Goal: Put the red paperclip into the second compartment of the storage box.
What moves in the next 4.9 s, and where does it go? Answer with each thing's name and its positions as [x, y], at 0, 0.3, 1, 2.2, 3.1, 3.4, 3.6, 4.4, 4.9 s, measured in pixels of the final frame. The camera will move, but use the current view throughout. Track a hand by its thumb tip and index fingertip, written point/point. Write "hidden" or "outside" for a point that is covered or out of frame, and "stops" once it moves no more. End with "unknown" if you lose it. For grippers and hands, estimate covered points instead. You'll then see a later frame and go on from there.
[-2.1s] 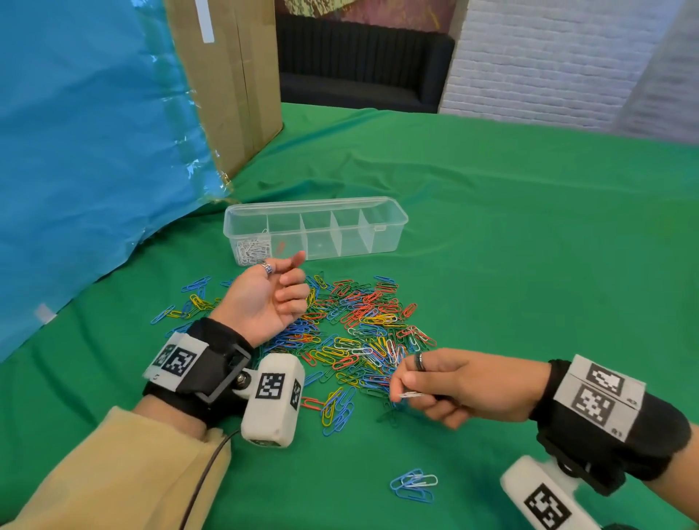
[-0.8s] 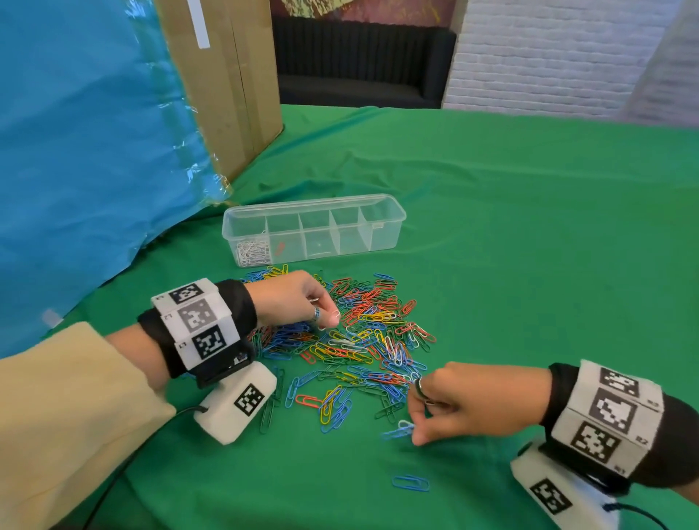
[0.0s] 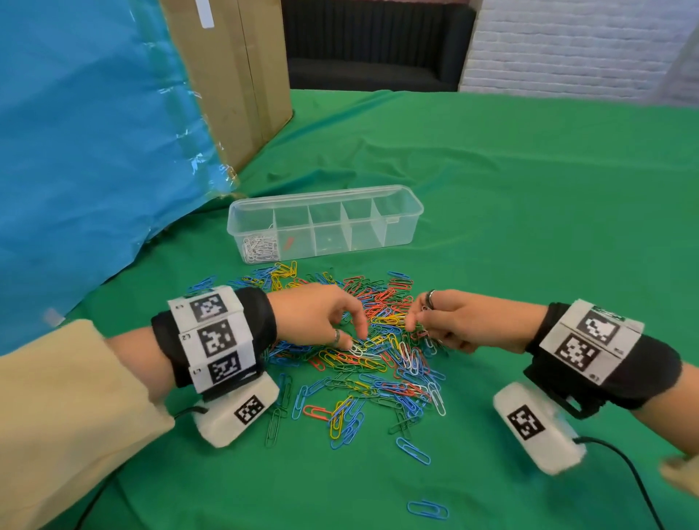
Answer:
bunch of white paperclips: [356, 349] [356, 330] [316, 284] hidden [225, 202] [225, 207] [237, 217] hidden hidden
bunch of white paperclips: hidden hidden [422, 306] [454, 349] [335, 210] [292, 197] [280, 197] [272, 217] hidden
left hand: [359, 346]/[365, 340] [353, 335]/[346, 335] [334, 273]/[330, 278] [337, 313]/[324, 315] [237, 189]/[249, 177] [223, 180]/[250, 198] [221, 179]/[241, 203] [243, 200]/[259, 193] [233, 205]/[241, 199]
right hand: [414, 317]/[408, 331] [393, 352]/[415, 347] [405, 295]/[415, 299] [425, 365]/[446, 367] [315, 192]/[316, 193] [284, 193]/[262, 185] [273, 198]/[262, 191] [274, 210]/[252, 205] [269, 198]/[259, 195]

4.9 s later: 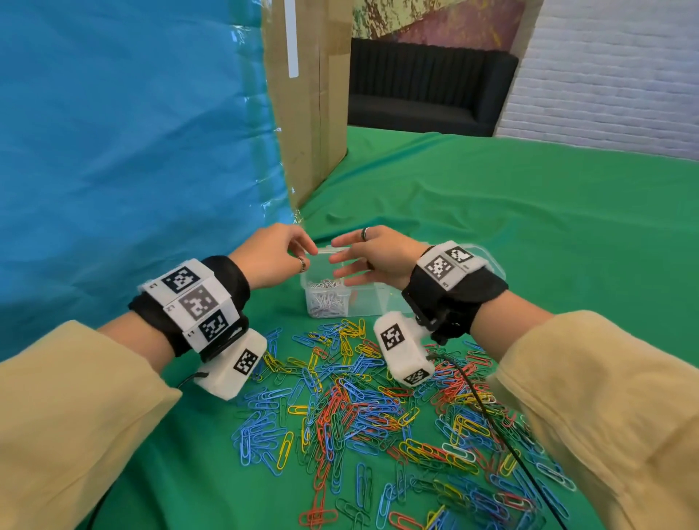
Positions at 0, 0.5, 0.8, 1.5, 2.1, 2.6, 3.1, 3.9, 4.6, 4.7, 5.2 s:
clear plastic storage box: [384, 288] [402, 278] [404, 272] [410, 278] [410, 279] [410, 281] [409, 280] [397, 285] [412, 284] stops
left hand: [308, 257]/[316, 252] [304, 272]/[314, 268] [311, 272]/[315, 264] [322, 276]/[323, 257] [321, 275]/[323, 258] [321, 273]/[322, 258] [320, 272]/[325, 261] [321, 271]/[322, 257] [321, 266]/[309, 249] [334, 260]/[327, 230] [405, 388]/[437, 382]
right hand: [345, 253]/[332, 247] [322, 284]/[335, 289] [325, 290]/[329, 285] [335, 286]/[350, 282] [335, 273]/[342, 280] [329, 272]/[334, 281] [328, 283]/[321, 274] [342, 267]/[350, 262] [459, 316]/[446, 329] [482, 348]/[469, 362] [521, 410]/[505, 406]

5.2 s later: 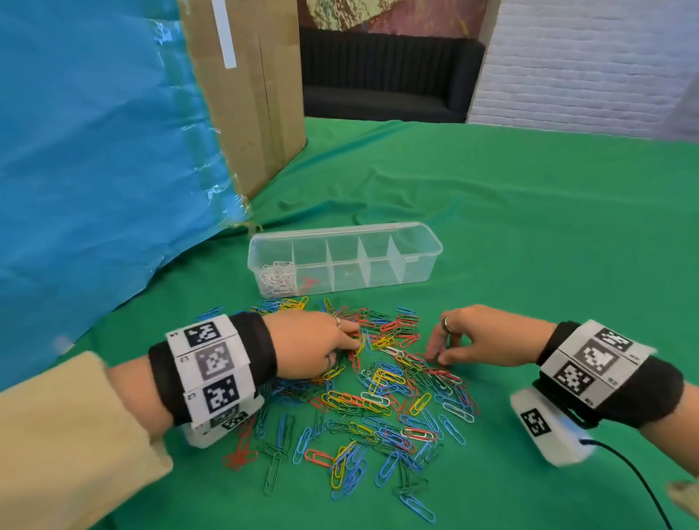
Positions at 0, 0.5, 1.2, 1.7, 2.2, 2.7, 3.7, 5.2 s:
bunch of white paperclips: hidden hidden hidden hidden hidden hidden [474, 398] [452, 373]
left hand: [332, 348]/[366, 343] [387, 347]/[397, 342] [370, 354]/[372, 357] [373, 377]/[371, 376] [349, 315]/[357, 318] [380, 370]/[377, 385] [370, 384]/[372, 389] [423, 409]/[424, 392]
right hand: [435, 360]/[422, 358] [440, 382]/[447, 373] [446, 372]/[431, 338] [457, 378]/[429, 351] [476, 360]/[448, 364] [478, 410]/[474, 395] [483, 387]/[466, 387] [447, 379]/[458, 378]

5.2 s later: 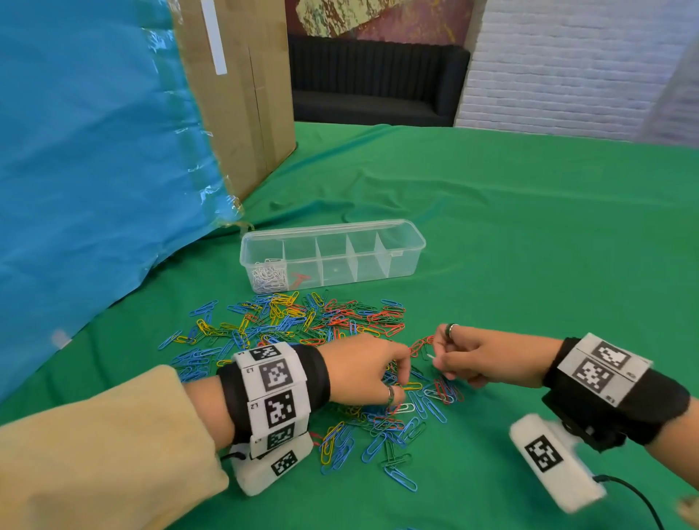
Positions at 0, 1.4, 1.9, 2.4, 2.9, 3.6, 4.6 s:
bunch of white paperclips: hidden [339, 302] [264, 249] [260, 256] hidden hidden hidden
bunch of white paperclips: [434, 357] [410, 312] [344, 262] hidden hidden hidden hidden
pile of coloured paperclips: [344, 366] [344, 366] [344, 366] [344, 366] [344, 366] [344, 366] [317, 375]
left hand: [407, 391]/[408, 376] [351, 294]/[344, 295] [274, 228]/[287, 226] [242, 212]/[253, 234] [222, 221]/[233, 221] [236, 329]/[237, 316] [271, 367]/[298, 325]
right hand: [430, 364]/[439, 361] [401, 300]/[405, 298] [336, 240]/[320, 252] [277, 211]/[271, 222] [311, 232]/[304, 243] [377, 334]/[381, 325] [338, 339]/[306, 326]

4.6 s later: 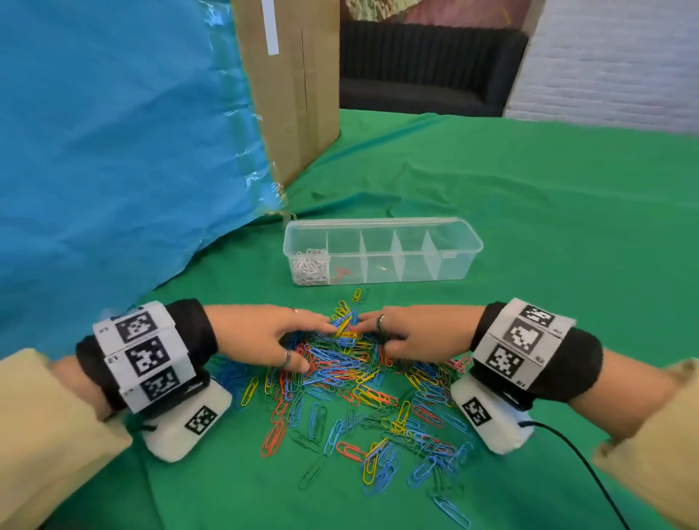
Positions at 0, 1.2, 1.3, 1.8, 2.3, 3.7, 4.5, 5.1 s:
bunch of red paperclips: [273, 438] [273, 438] [273, 438] [288, 421] [260, 342] [297, 314] hidden hidden
left hand: [311, 369]/[339, 326] [336, 405]/[339, 377] [325, 405]/[328, 378] [280, 440]/[294, 412] [265, 355]/[278, 343] [302, 332]/[287, 328] [302, 315]/[312, 327] [301, 355]/[299, 357]
right hand: [383, 345]/[348, 327] [442, 509]/[424, 520] [435, 462]/[414, 466] [348, 397]/[331, 389] [310, 367]/[304, 352] [352, 315]/[357, 320] [378, 356]/[381, 357] [397, 325]/[390, 331]

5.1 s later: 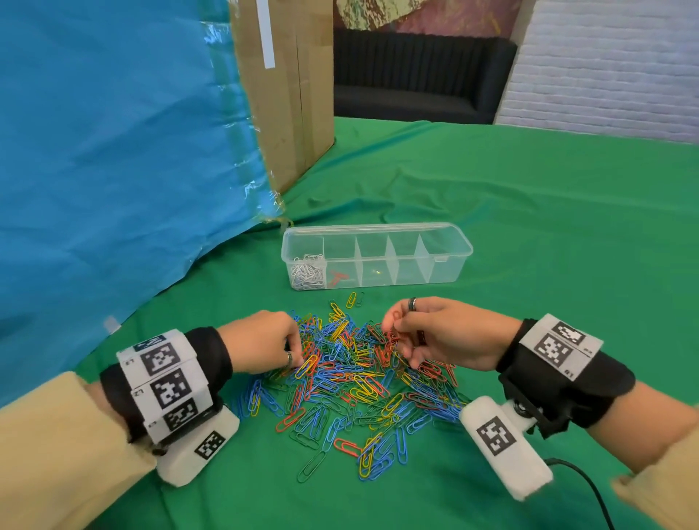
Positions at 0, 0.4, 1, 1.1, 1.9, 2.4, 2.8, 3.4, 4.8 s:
bunch of red paperclips: hidden [296, 333] [281, 333] [279, 331] hidden hidden [287, 288] [269, 287] [340, 269]
bunch of red paperclips: [392, 338] [376, 374] [352, 430] [347, 423] [315, 371] [349, 331] [378, 298] hidden [344, 271]
left hand: [300, 356]/[298, 359] [300, 331]/[286, 332] [292, 338]/[287, 328] [289, 338]/[289, 326] [299, 425]/[288, 405] [285, 346]/[269, 349] [303, 269]/[294, 283] [296, 263]/[281, 276] [299, 212]/[320, 214]
right hand: [392, 325]/[385, 331] [382, 355]/[361, 365] [344, 432]/[353, 424] [345, 411]/[356, 408] [313, 376]/[310, 360] [331, 318]/[348, 320] [353, 281]/[371, 285] [318, 356]/[322, 341] [359, 202]/[348, 207]

